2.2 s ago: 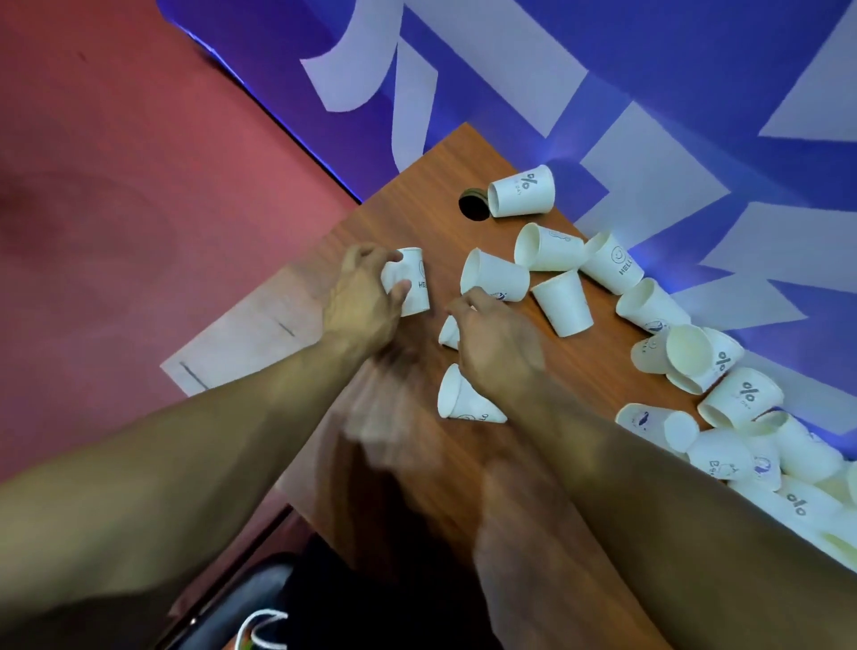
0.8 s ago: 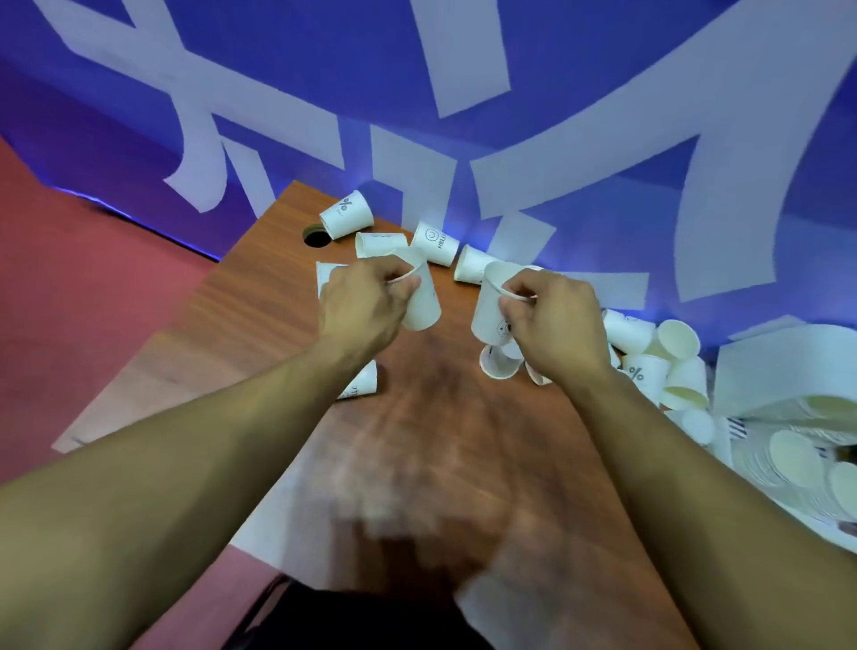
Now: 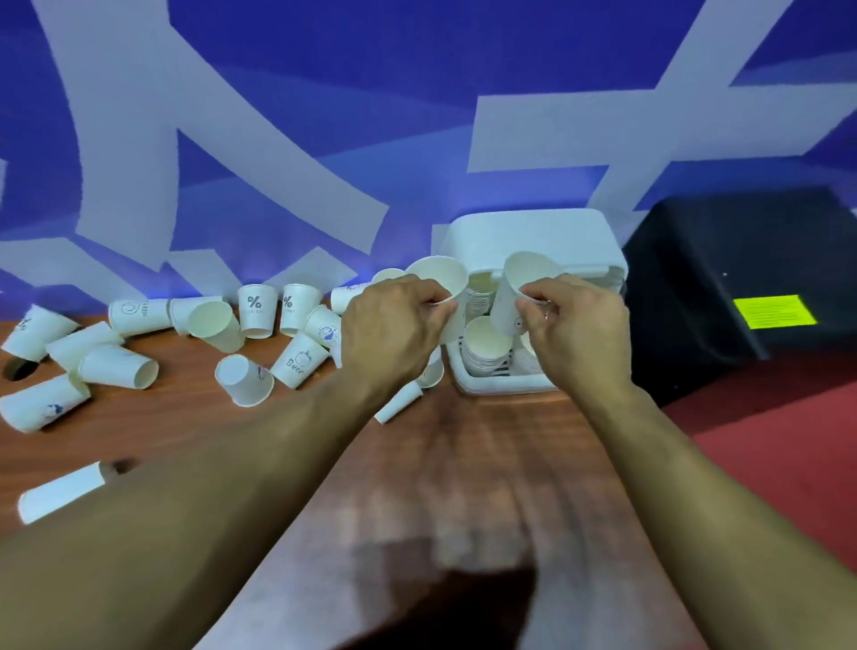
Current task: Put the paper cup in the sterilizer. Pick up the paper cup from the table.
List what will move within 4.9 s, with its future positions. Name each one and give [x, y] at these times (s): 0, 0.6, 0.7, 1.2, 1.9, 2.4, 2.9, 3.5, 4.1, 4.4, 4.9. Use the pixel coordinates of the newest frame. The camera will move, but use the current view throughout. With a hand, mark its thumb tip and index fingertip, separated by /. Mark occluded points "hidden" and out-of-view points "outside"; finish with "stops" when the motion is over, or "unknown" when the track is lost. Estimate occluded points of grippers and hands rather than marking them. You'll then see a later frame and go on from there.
white paper cup with dark print: [439, 292] [492, 299] [491, 306] [495, 315] [484, 339] [484, 340] hidden hidden hidden hidden hidden
white paper cup with small print: [524, 290] [568, 307] [562, 315] [545, 332] [537, 337] stops
white paper cup with black drawing: [64, 492] [64, 492] [64, 492] [64, 492] [64, 492] [64, 492] [64, 492] [64, 492] [64, 492] [60, 503] [94, 487]
left hand: [452, 298]/[444, 300] [504, 310]/[499, 310] [505, 317]/[500, 317] [506, 333]/[502, 334] [490, 353]/[488, 353] [487, 359]/[488, 343] [412, 362]/[406, 329] [87, 437]/[81, 413] outside outside [25, 415]/[31, 413]
right hand: [522, 300]/[522, 299] [561, 319]/[561, 318] [556, 327]/[555, 324] [540, 351]/[540, 356] [530, 355]/[529, 360] [531, 361]/[532, 371] [439, 333]/[440, 321] [130, 386]/[130, 368] outside [60, 527]/[24, 503] [90, 517]/[84, 482]

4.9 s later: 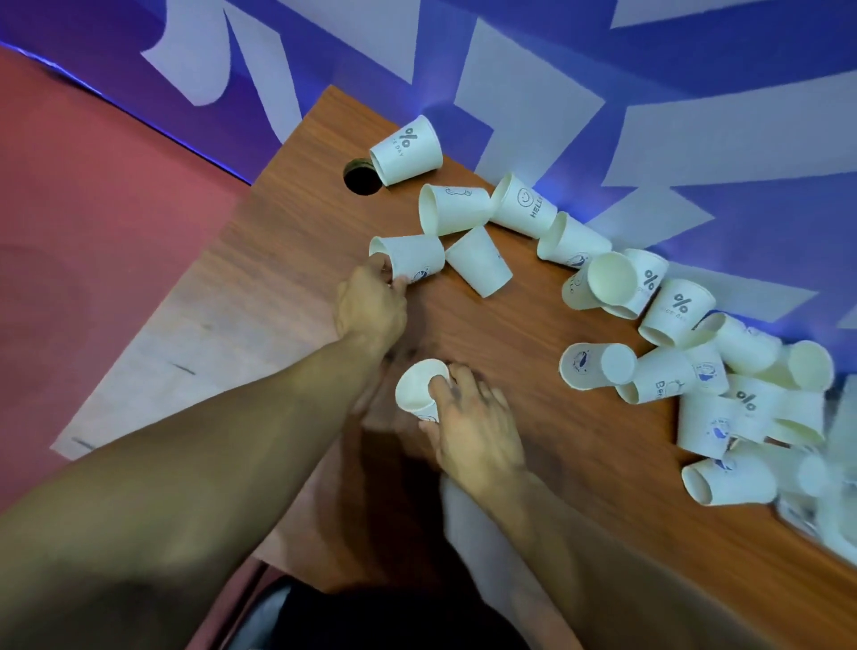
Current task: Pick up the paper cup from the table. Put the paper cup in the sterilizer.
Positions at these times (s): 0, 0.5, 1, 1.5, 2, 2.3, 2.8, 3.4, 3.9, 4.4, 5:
white paper cup with blue logo: [407, 259] [492, 302] outside outside outside outside outside outside outside outside outside
white paper cup with black drawing: [423, 390] [546, 387] outside outside outside outside outside outside outside outside outside
left hand: [398, 274]/[393, 268] [478, 321]/[476, 321] outside outside outside outside outside outside outside outside [771, 454]/[756, 423]
right hand: [431, 434]/[442, 398] [553, 430]/[564, 426] outside outside outside outside outside outside outside outside [819, 516]/[817, 490]

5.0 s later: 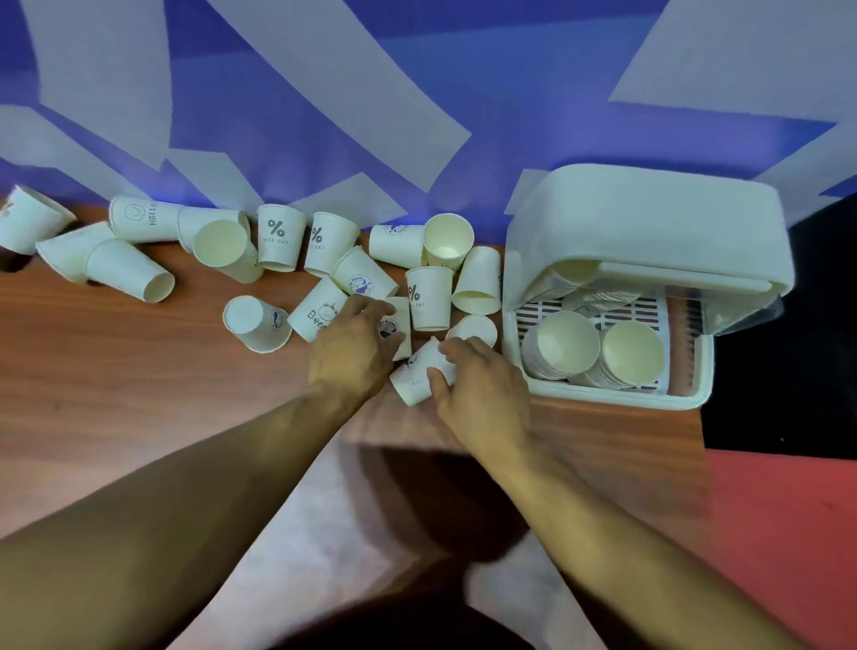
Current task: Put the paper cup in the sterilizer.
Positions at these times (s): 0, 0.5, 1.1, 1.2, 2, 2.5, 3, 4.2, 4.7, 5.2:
white paper cup with round blue logo: [394, 328] [394, 328] [399, 334] [406, 328] [624, 312] [591, 331] [600, 326] [566, 341] stops
white paper cup with blue emblem: [420, 374] [420, 374] [422, 380] [436, 374] [701, 347] [635, 347] [625, 346] [634, 349] stops
white HELLO smiley paper cup: [473, 334] [473, 334] [473, 334] [473, 334] [473, 334] [473, 334] [473, 334] [473, 334] [461, 340] [450, 347]
left hand: [399, 330]/[389, 307] [394, 332]/[391, 302] [397, 315]/[392, 312] [409, 310]/[401, 311] [631, 345]/[623, 339] [605, 359]/[599, 358] [618, 354]/[607, 352] [551, 376]/[548, 335] [433, 295]/[430, 264] [434, 304]/[432, 273]
right hand: [433, 368]/[441, 343] [427, 371]/[443, 344] [440, 376]/[441, 359] [457, 373]/[457, 359] [701, 378]/[701, 372] [639, 365]/[633, 382] [612, 367]/[609, 380] [589, 344]/[595, 328] [473, 334]/[462, 315] [452, 368]/[464, 328]

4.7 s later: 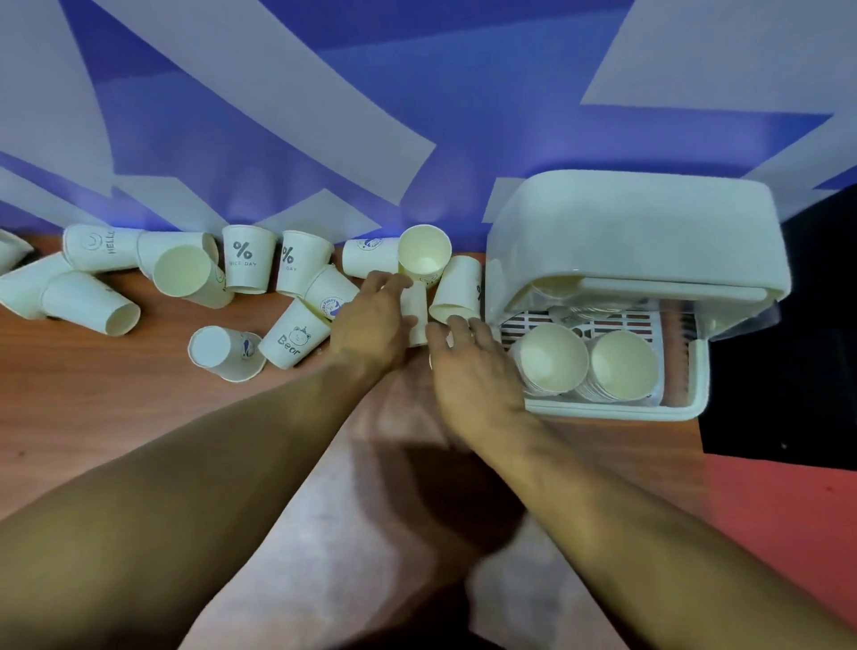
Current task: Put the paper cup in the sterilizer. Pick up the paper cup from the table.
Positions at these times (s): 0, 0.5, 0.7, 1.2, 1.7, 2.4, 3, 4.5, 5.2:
white paper cup with percent sign: [412, 312] [415, 312] [400, 337] [438, 294] [575, 338] [584, 346] [566, 349] hidden [556, 361]
white HELLO smiley paper cup: [445, 358] [432, 369] [431, 354] [477, 414] [708, 359] [640, 363] [620, 362] [625, 372] [625, 372]
left hand: [411, 314]/[407, 281] [413, 324]/[409, 291] [402, 320]/[398, 308] [451, 326]/[452, 329] [580, 383]/[585, 371] [592, 382]/[586, 374] [575, 382]/[565, 377] [501, 368]/[504, 343] [431, 318]/[435, 305]
right hand: [453, 358]/[442, 335] [435, 391]/[446, 347] [423, 367]/[440, 313] [499, 372]/[513, 371] [735, 393]/[755, 412] [647, 409]/[652, 417] [629, 415]/[628, 420] [517, 370]/[514, 343] [426, 294]/[440, 286]

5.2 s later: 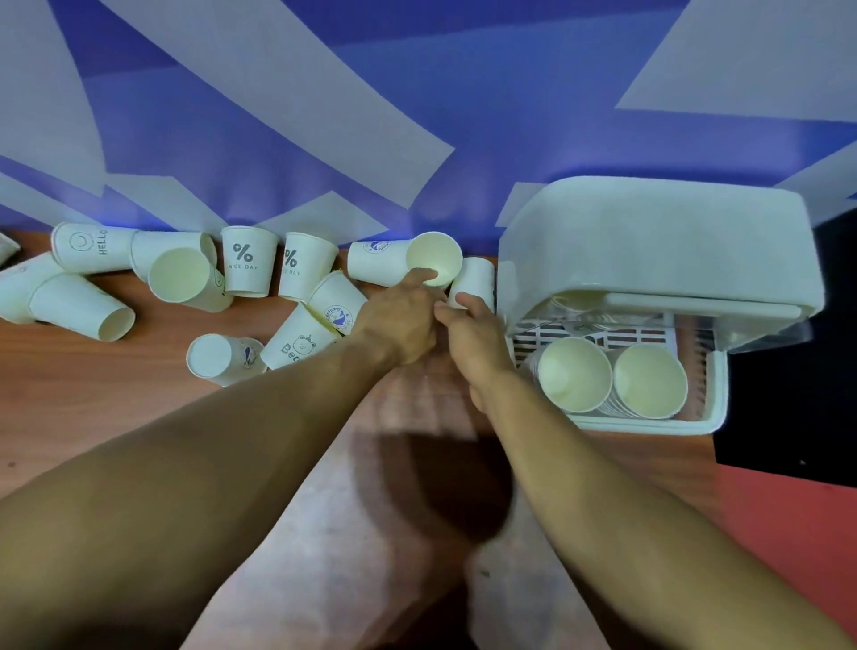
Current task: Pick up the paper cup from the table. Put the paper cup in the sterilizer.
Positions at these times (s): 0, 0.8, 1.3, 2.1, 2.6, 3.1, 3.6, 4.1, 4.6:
white paper cup with cream interior: [434, 261] [386, 337] [591, 369] [615, 372] [598, 370] [577, 378] stops
white paper cup with faint print: [473, 284] [469, 348] [752, 387] [707, 388] [659, 380] [653, 383] [658, 395] stops
left hand: [441, 326]/[444, 311] [395, 358]/[413, 307] [623, 428]/[596, 418] [624, 413]/[630, 399] [610, 409]/[615, 400] [586, 409]/[567, 413] [560, 425]/[557, 392] [241, 539]/[242, 493] outside
right hand: [437, 303]/[450, 292] [486, 373]/[486, 362] [778, 443]/outside [695, 437]/[690, 399] [646, 417]/[638, 424] [632, 407]/[617, 407] [592, 429]/[595, 403] [282, 558]/[281, 515] [44, 464]/[60, 432]

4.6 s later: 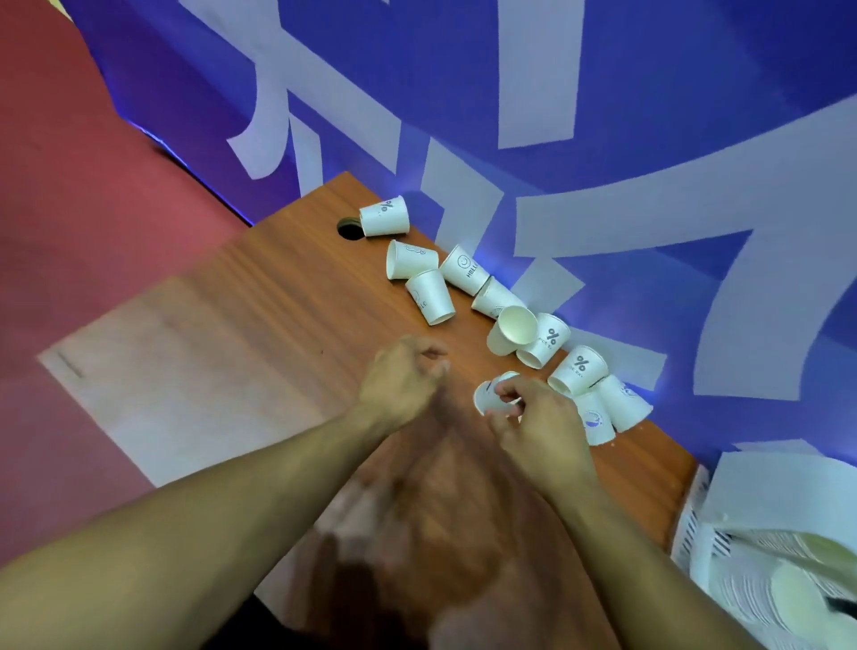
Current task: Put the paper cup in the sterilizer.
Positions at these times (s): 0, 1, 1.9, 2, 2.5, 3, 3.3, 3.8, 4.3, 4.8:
white paper cup with cartoon drawing: [411, 260] [397, 269] [796, 446] outside outside outside outside [848, 604] [814, 608] [785, 600]
white paper cup with small lettering: [430, 296] [427, 318] outside outside outside outside outside [839, 647] stops
left hand: [446, 361]/[449, 350] [385, 273]/[387, 276] [814, 496]/[804, 494] outside outside outside outside outside [832, 647]/[805, 630] [792, 626]/[778, 622]
right hand: [491, 407]/[495, 392] [422, 302]/[422, 288] outside outside outside outside outside outside outside outside

